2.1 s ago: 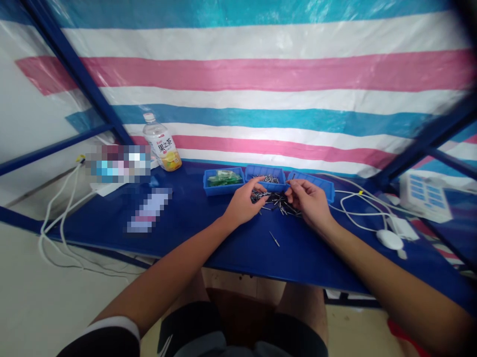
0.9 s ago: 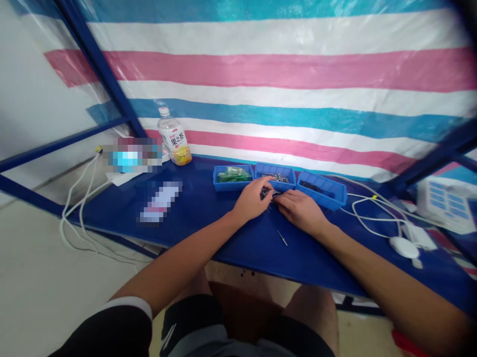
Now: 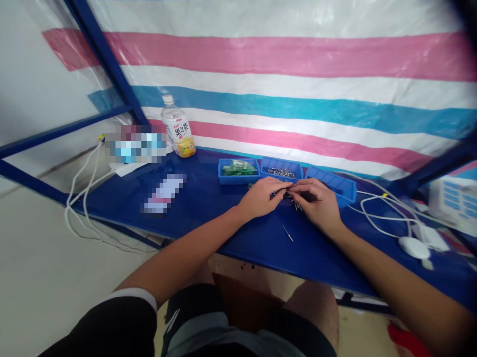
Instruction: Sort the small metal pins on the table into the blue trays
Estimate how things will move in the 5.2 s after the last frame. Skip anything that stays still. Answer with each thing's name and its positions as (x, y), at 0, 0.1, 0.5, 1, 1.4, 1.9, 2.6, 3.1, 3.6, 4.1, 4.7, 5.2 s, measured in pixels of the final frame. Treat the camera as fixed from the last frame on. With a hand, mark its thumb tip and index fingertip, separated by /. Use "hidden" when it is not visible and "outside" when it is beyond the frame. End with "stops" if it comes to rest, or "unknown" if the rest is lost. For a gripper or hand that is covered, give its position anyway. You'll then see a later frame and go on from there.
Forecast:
left hand: (285, 192)/(295, 187) (285, 192)/(294, 186) (277, 193)/(282, 194) (283, 194)/(289, 193) (286, 193)/(291, 186) (280, 192)/(288, 185) (283, 194)/(281, 185) (284, 192)/(288, 186) (283, 191)/(291, 189) (282, 193)/(287, 191) (285, 190)/(288, 185) (275, 183)/(280, 173)
right hand: (294, 193)/(291, 193) (291, 195)/(290, 193) (292, 194)/(293, 184) (289, 199)/(290, 191) (295, 195)/(292, 190) (288, 199)/(286, 193) (293, 195)/(291, 195) (294, 196)/(290, 182) (290, 197)/(288, 194) (289, 197)/(288, 193) (292, 193)/(290, 193) (294, 184)/(291, 191)

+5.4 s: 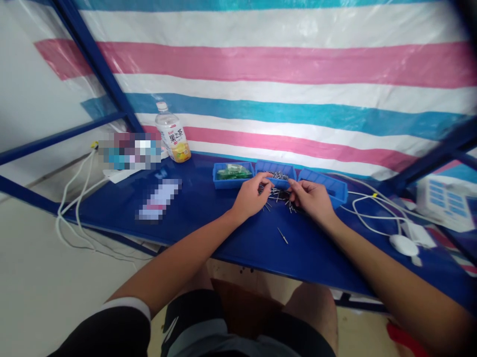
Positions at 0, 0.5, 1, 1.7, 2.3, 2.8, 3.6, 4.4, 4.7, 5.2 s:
pile of small black and silver pins: (282, 197) (294, 200) (278, 202) (276, 196) (282, 196) stops
left hand: (269, 187)/(275, 177) (269, 183)/(273, 175) (269, 183)/(274, 175) (270, 185)/(275, 177) (272, 187)/(276, 179) (274, 191)/(279, 187) (277, 192)/(283, 189) (280, 197)/(278, 192) (282, 197)/(283, 178) (279, 194)/(287, 189)
right hand: (290, 182)/(289, 194) (265, 243)/(254, 212) (271, 220)/(268, 199) (281, 202)/(271, 197) (285, 195)/(279, 188) (288, 193)/(284, 184) (284, 199)/(280, 196) (285, 199)/(284, 196) (287, 200)/(284, 187) (286, 197)/(284, 194)

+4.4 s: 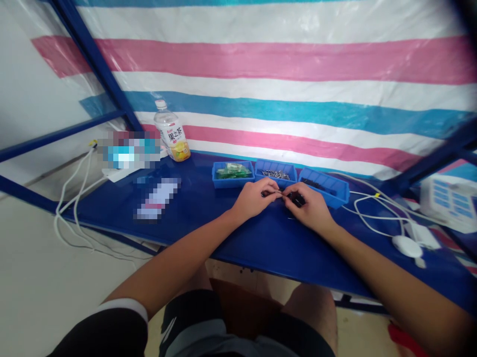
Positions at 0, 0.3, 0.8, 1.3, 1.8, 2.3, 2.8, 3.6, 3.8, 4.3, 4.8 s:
left hand: (280, 196)/(279, 192) (282, 196)/(283, 177) (279, 194)/(287, 188) (278, 194)/(271, 187) (280, 195)/(276, 190) (280, 196)/(279, 179) (274, 189)/(278, 185) (275, 189)/(278, 186) (274, 190)/(280, 187) (277, 194)/(286, 189) (274, 192)/(281, 186)
right hand: (286, 199)/(285, 195) (287, 200)/(284, 186) (287, 197)/(284, 193) (285, 198)/(282, 192) (285, 198)/(282, 195) (284, 197)/(282, 198) (292, 181)/(290, 191) (285, 199)/(279, 198) (287, 195)/(283, 191) (285, 199)/(282, 193) (285, 199)/(281, 191)

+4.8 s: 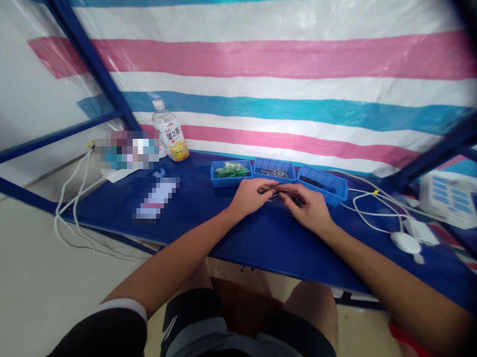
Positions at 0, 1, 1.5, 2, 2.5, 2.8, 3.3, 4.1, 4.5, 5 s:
left hand: (273, 191)/(279, 184) (278, 193)/(284, 187) (275, 193)/(274, 189) (275, 197)/(280, 191) (276, 196)/(282, 186) (277, 193)/(281, 182) (278, 195)/(284, 187) (277, 192)/(276, 183) (275, 187)/(274, 176) (271, 183)/(273, 175)
right hand: (283, 197)/(279, 189) (286, 194)/(284, 192) (282, 195)/(282, 191) (282, 197)/(281, 194) (281, 200)/(285, 194) (285, 199)/(281, 184) (283, 196)/(282, 195) (283, 194)/(282, 193) (296, 181)/(294, 183) (283, 196)/(281, 192)

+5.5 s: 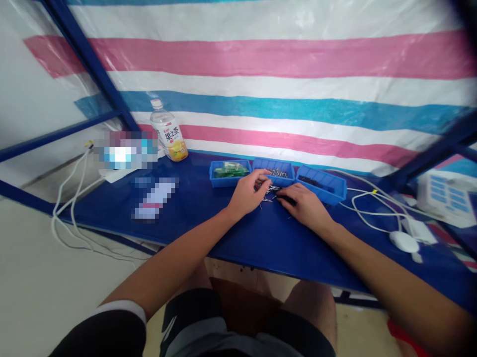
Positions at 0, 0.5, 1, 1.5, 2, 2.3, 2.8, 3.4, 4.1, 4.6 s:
left hand: (271, 183)/(272, 175) (272, 185)/(274, 178) (273, 186)/(275, 181) (277, 193)/(281, 191) (279, 194)/(281, 194) (278, 196)/(282, 195) (277, 194)/(282, 194) (275, 187)/(278, 189) (280, 195)/(284, 194) (277, 192)/(279, 189)
right hand: (280, 200)/(274, 197) (284, 200)/(274, 200) (285, 198)/(277, 198) (285, 193)/(288, 188) (281, 195)/(286, 191) (282, 198)/(283, 185) (282, 194)/(284, 192) (282, 193)/(280, 194) (281, 197)/(278, 195) (287, 188)/(284, 190)

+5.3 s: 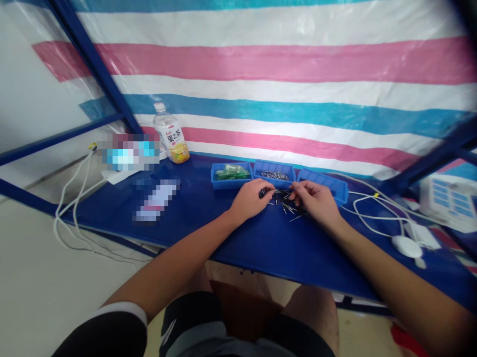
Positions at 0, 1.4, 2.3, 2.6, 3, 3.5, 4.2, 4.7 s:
left hand: (273, 191)/(276, 192) (273, 192)/(278, 187) (276, 194)/(283, 193) (276, 195)/(283, 192) (274, 191)/(270, 188) (274, 197)/(272, 195) (280, 198)/(282, 188) (277, 196)/(286, 192)
right hand: (293, 184)/(291, 191) (289, 193)/(285, 188) (282, 201)/(281, 201) (283, 200)/(279, 200) (284, 198)/(281, 197) (285, 198)/(282, 196) (286, 200)/(283, 191) (284, 199)/(285, 198)

